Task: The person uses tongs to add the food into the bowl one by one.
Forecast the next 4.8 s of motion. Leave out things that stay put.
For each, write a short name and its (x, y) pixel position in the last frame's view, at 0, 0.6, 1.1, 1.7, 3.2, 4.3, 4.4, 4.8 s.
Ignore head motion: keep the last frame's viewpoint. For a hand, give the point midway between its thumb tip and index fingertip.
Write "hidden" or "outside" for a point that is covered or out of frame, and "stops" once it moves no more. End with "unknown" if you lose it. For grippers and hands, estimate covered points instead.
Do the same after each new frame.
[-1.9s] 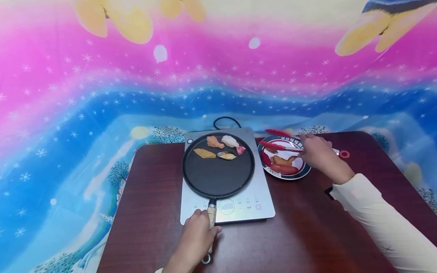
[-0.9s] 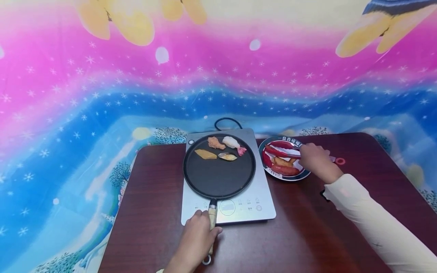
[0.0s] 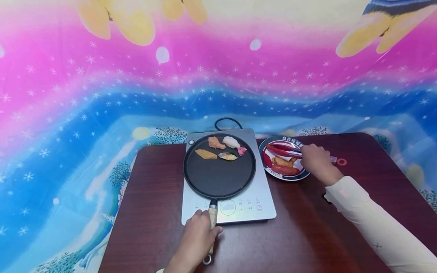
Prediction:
red-tipped metal tongs: (300, 154) (298, 150) (290, 153) (280, 162) (276, 161) (299, 157) (298, 160) (290, 168)
brown eel sushi piece: (273, 149) (267, 143) (255, 149) (246, 158) (244, 163) stops
right hand: (305, 158) (301, 154) (291, 158) (283, 166) (280, 165) (300, 165) (299, 171) (290, 177)

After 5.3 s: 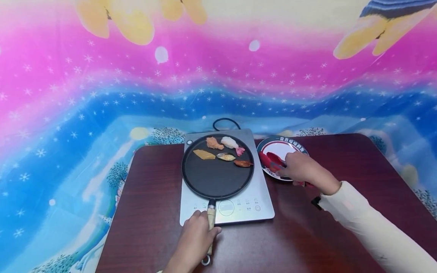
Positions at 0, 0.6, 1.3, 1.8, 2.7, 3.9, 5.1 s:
red-tipped metal tongs: (284, 168) (285, 161) (291, 156) (294, 155) (297, 152) (255, 160) (228, 163)
red tuna sushi piece: (265, 159) (265, 156) (267, 149) (268, 149) (268, 143) (221, 151) (197, 161)
right hand: (284, 176) (287, 170) (289, 163) (294, 162) (300, 158) (261, 163) (232, 167)

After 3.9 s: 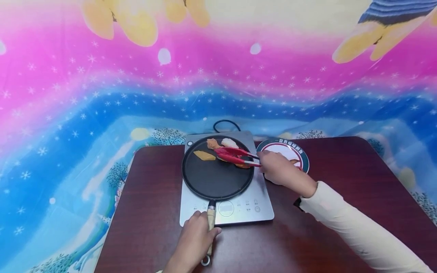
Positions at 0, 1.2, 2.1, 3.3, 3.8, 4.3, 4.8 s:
red-tipped metal tongs: (255, 161) (228, 164) (225, 166) (255, 157) (303, 159) (311, 160) (306, 159)
red tuna sushi piece: (222, 152) (198, 162) stops
golden chicken wing: (294, 162) (294, 162) (294, 162) (294, 162) (294, 162) (294, 162) (282, 155)
right hand: (261, 164) (232, 167) (228, 168) (257, 157) (305, 160) (313, 165) (309, 165)

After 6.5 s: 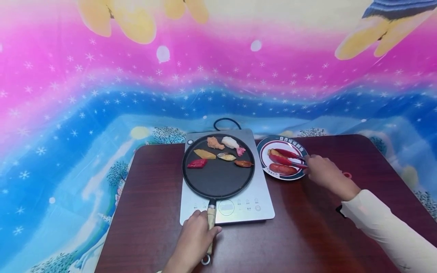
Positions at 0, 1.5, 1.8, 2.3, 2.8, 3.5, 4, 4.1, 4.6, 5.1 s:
red-tipped metal tongs: (305, 164) (284, 158) (271, 164) (253, 171) (245, 174) (241, 174) (242, 175) (243, 175) (255, 165) (312, 160)
golden chicken wing: (279, 154) (248, 149) (235, 155) (221, 167) (217, 170) stops
right hand: (308, 168) (284, 163) (273, 169) (255, 179) (248, 182) (243, 181) (243, 179) (243, 179) (257, 169) (313, 163)

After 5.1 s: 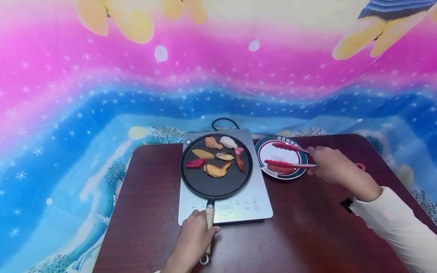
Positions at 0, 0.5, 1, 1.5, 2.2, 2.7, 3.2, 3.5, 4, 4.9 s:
red-tipped metal tongs: (309, 159) (320, 167) (318, 168) (319, 171) (320, 171) (317, 165) (305, 163) (292, 163) (269, 170) (249, 181)
red-brown sausage: (281, 169) (281, 169) (281, 169) (283, 167) (282, 168) (277, 159) (262, 157) (250, 160) (228, 170) (215, 184)
right hand: (311, 162) (324, 171) (319, 170) (319, 174) (318, 173) (314, 166) (303, 163) (291, 165) (268, 172) (251, 183)

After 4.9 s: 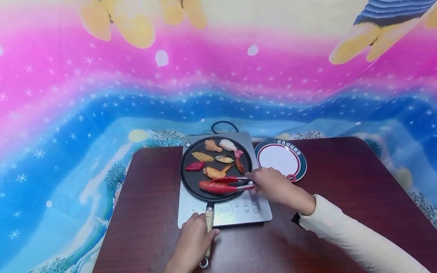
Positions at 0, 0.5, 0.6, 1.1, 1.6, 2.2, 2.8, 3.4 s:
red-tipped metal tongs: (249, 183) (248, 183) (248, 183) (251, 183) (270, 170) (302, 174) (304, 189) (304, 190)
right hand: (251, 185) (250, 186) (250, 186) (253, 186) (271, 171) (300, 175) (307, 191) (307, 195)

